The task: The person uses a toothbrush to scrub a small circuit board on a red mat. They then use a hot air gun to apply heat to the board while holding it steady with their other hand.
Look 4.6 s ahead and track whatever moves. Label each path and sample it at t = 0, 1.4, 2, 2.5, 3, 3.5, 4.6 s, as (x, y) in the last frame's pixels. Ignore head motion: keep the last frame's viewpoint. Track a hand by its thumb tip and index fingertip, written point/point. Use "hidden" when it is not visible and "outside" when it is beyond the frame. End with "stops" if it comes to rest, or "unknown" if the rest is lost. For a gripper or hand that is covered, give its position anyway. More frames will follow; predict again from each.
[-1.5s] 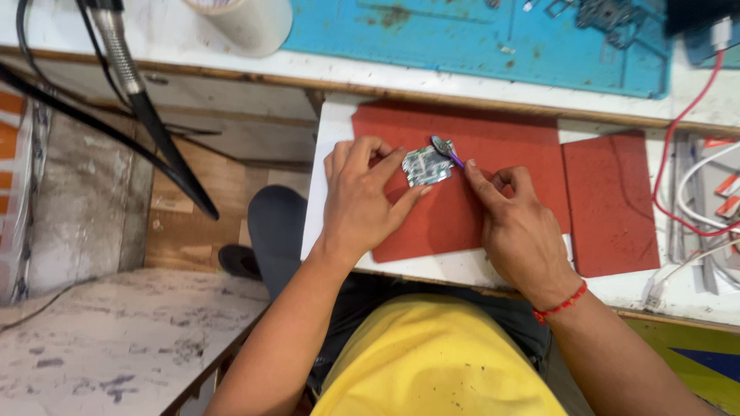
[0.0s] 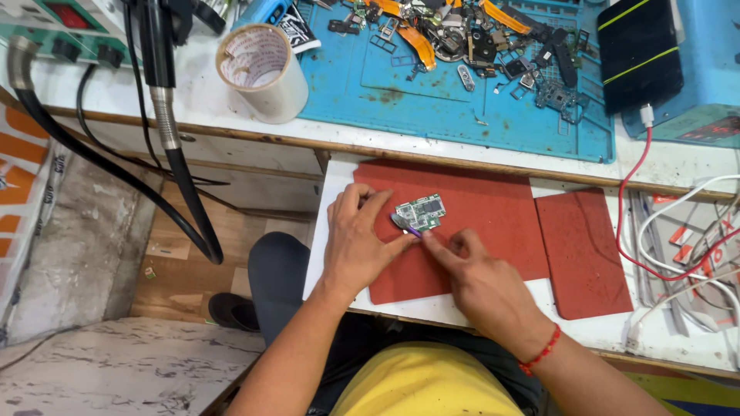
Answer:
purple and teal toothbrush: (414, 231) (419, 229) (437, 211) (417, 230) (434, 224) (441, 221) (433, 205)
left hand: (414, 240)/(391, 191) (415, 238)/(397, 205) (418, 235)/(400, 206) (415, 239)/(396, 211) (416, 243)/(396, 213) (417, 244)/(398, 215) (420, 246)/(398, 203)
right hand: (461, 270)/(427, 233) (466, 267)/(434, 230) (474, 255)/(441, 215) (467, 271)/(427, 233) (474, 261)/(442, 224) (478, 262)/(454, 221) (479, 247)/(446, 210)

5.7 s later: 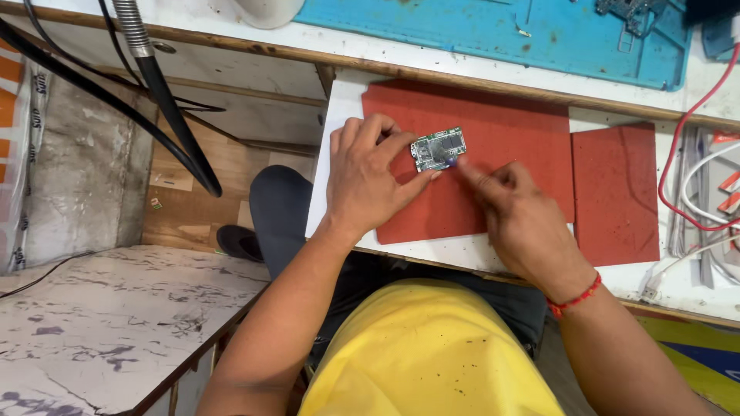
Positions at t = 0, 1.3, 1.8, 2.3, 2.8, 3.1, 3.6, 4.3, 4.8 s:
purple and teal toothbrush: (451, 162) (433, 171) (443, 178) (443, 155) (419, 157) (425, 161) (426, 174) (441, 166) (461, 153)
left hand: (430, 179)/(412, 145) (423, 182)/(408, 148) (424, 184)/(404, 149) (424, 185)/(405, 151) (426, 190)/(407, 141) (426, 190)/(403, 141) (427, 185)/(407, 147) (425, 188)/(402, 156) (427, 187)/(404, 160)
right hand: (487, 202)/(461, 163) (479, 212)/(440, 169) (490, 232)/(453, 176) (486, 201)/(453, 156) (470, 208)/(433, 157) (471, 218)/(438, 169) (478, 217)/(432, 170) (486, 216)/(452, 166) (501, 206)/(476, 155)

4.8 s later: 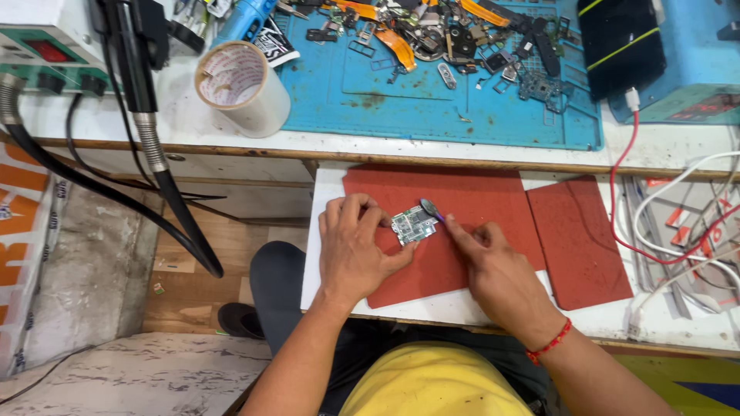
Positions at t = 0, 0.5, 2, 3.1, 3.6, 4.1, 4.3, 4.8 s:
purple and teal toothbrush: (438, 216) (428, 217) (428, 234) (437, 228) (432, 205) (406, 219) (433, 217) (423, 217)
left hand: (412, 248)/(389, 227) (415, 249)/(388, 219) (416, 252)/(394, 214) stops
right hand: (480, 260)/(452, 216) (471, 258)/(436, 221) (472, 270)/(436, 227) (479, 268)/(448, 227) (472, 237)/(445, 206) (458, 261)/(420, 223) (480, 256)/(446, 216) (469, 262)/(429, 216)

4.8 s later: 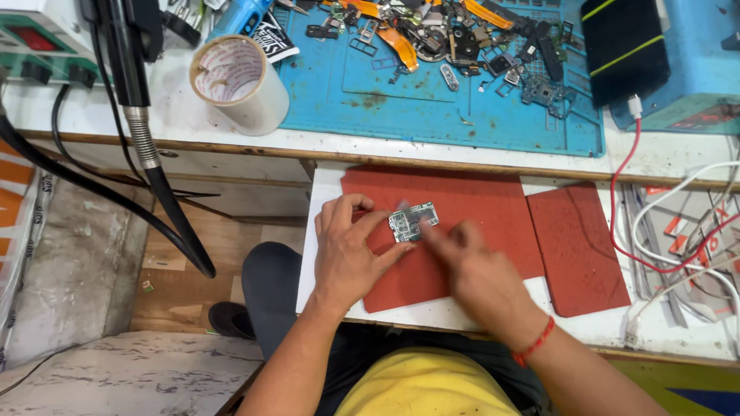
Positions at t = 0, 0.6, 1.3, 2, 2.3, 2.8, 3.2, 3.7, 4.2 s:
purple and teal toothbrush: (416, 220) (416, 234) (411, 239) (412, 230) (414, 232) (416, 227) (411, 235) (433, 233) (441, 208)
right hand: (462, 265)/(422, 218) (463, 278)/(423, 231) (464, 278)/(421, 236) (451, 263)/(418, 228) (462, 264)/(424, 232) (464, 260)/(426, 227) (457, 268)/(417, 235) (475, 269)/(439, 231) (479, 249)/(452, 208)

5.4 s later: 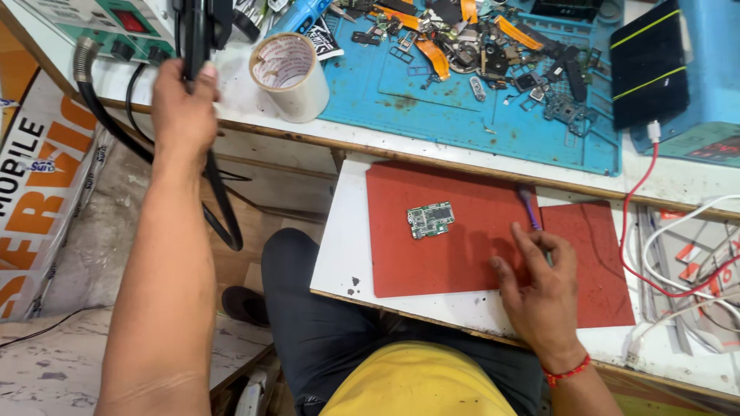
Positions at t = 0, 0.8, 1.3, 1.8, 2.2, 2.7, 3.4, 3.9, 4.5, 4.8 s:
purple and teal toothbrush: (534, 222) (548, 259) stops
black hot air gun with hose: (194, 40) (416, 236) (350, 234) (347, 223) (343, 222) (348, 224) (349, 222) (343, 223) (345, 227) (350, 229)
left hand: (213, 69)/(202, 70) (401, 308)/(355, 287) (389, 225)/(391, 217) (378, 211)/(381, 205) (380, 213)/(387, 213) (383, 208)/(382, 204) (385, 208)/(382, 202) (382, 212)/(383, 206) (386, 220)/(387, 214) (393, 222)/(393, 213)
right hand: (498, 262)/(514, 227) (433, 266)/(453, 241) (460, 234)/(461, 194) (460, 237)/(463, 193) (492, 243)/(494, 197) (459, 238)/(452, 200) (461, 235)/(453, 206) stops

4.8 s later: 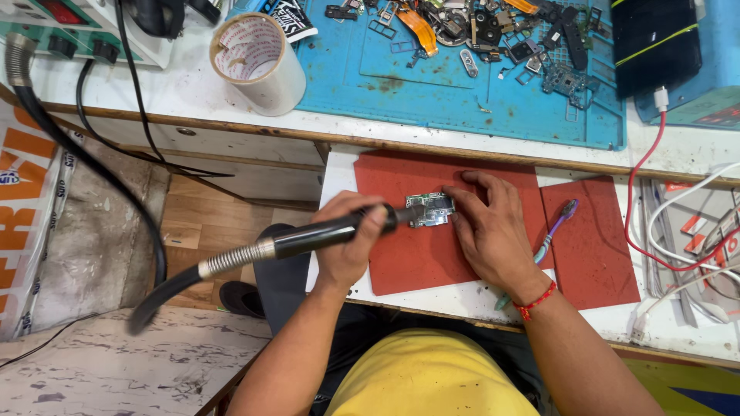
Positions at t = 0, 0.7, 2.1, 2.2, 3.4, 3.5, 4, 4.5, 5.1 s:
black hot air gun with hose: (333, 231) (337, 232) (339, 227) (340, 228) (325, 246) (318, 244) (322, 245) (324, 249) (317, 245)
left hand: (381, 213)/(380, 203) (387, 218)/(384, 208) (390, 215)/(382, 198) (390, 213)/(383, 197) (377, 230)/(372, 217) (367, 223)/(365, 213) (371, 225)/(367, 211) (377, 233)/(372, 218) (364, 220)/(360, 212)
right hand: (456, 217)/(448, 188) (455, 217)/(447, 188) (451, 217)/(445, 188) (450, 218)/(445, 190) (451, 223)/(451, 183) (445, 231)/(445, 186) (442, 231)/(440, 193) (453, 217)/(450, 187) (451, 215)/(448, 186)

